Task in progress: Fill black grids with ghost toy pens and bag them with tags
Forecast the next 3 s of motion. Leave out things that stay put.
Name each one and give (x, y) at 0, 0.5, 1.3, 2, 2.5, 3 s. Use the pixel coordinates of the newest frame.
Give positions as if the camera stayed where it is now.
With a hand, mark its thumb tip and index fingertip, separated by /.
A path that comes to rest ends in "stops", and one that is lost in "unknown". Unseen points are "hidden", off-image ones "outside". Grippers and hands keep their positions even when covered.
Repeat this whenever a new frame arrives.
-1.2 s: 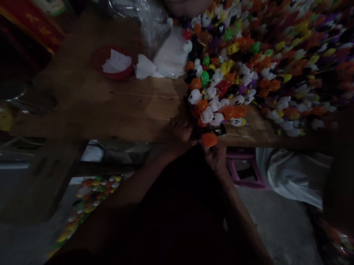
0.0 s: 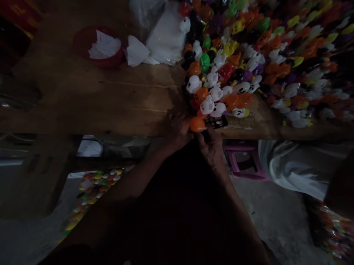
orange pumpkin toy pen: (197, 124) (210, 133) (222, 127) (212, 125) stops
white ghost toy pen: (255, 84) (255, 84) (255, 84) (255, 84) (255, 84) (242, 120)
left hand: (194, 131)/(195, 119) (200, 129)/(195, 120) (206, 132)/(195, 121) (203, 134)/(197, 129) (201, 131)/(200, 129) (202, 131)/(203, 129)
right hand: (198, 131)/(195, 127) (199, 131)/(200, 133) (201, 132)/(209, 138) (231, 135)/(227, 128) (265, 108)/(261, 107) (214, 125)/(211, 126)

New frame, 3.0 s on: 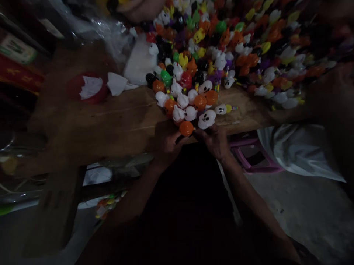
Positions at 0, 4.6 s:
white ghost toy pen: (207, 119) (188, 123)
left hand: (188, 137)/(189, 134) (186, 135)/(180, 131)

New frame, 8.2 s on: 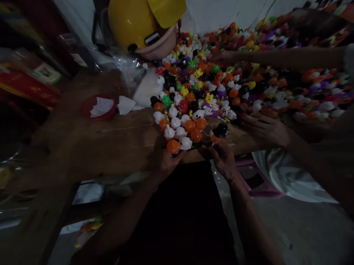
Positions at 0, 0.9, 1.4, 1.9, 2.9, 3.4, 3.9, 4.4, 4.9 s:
black-headed toy pen: (220, 130) (209, 136) (222, 134) (207, 132) (206, 136) stops
black grid filled with toy pens: (179, 121) (179, 121) (179, 121) (179, 121) (179, 121) (179, 121) (179, 121) (179, 121) (184, 127)
right hand: (207, 148)/(204, 145) (206, 148)/(202, 146) (202, 142)/(201, 143) (195, 142)/(196, 142) (198, 145)/(195, 142) (199, 145)/(197, 143) unknown

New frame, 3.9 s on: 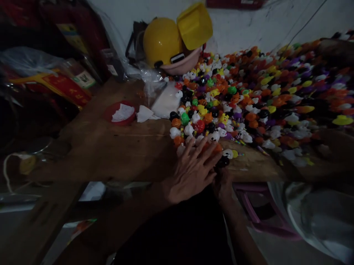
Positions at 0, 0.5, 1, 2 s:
black grid filled with toy pens: (196, 137) (196, 137) (196, 142) (186, 128)
left hand: (215, 170)/(223, 152) (185, 100)/(185, 95) (191, 112)/(197, 111) (157, 143)/(162, 134)

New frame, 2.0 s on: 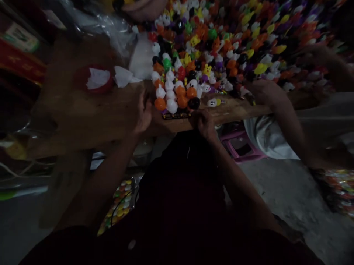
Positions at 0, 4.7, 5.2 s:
right hand: (198, 118)/(192, 114) (204, 155)/(207, 155) (220, 169)/(218, 168)

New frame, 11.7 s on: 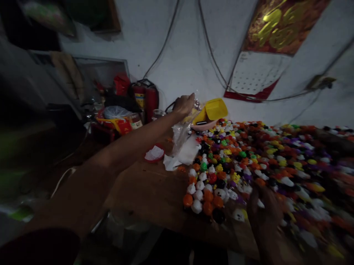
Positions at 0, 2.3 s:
clear plastic bag: (185, 124) (214, 148)
left hand: (193, 95)/(198, 105) (190, 139)/(193, 136)
right hand: (251, 189)/(248, 183) (239, 158)/(238, 161)

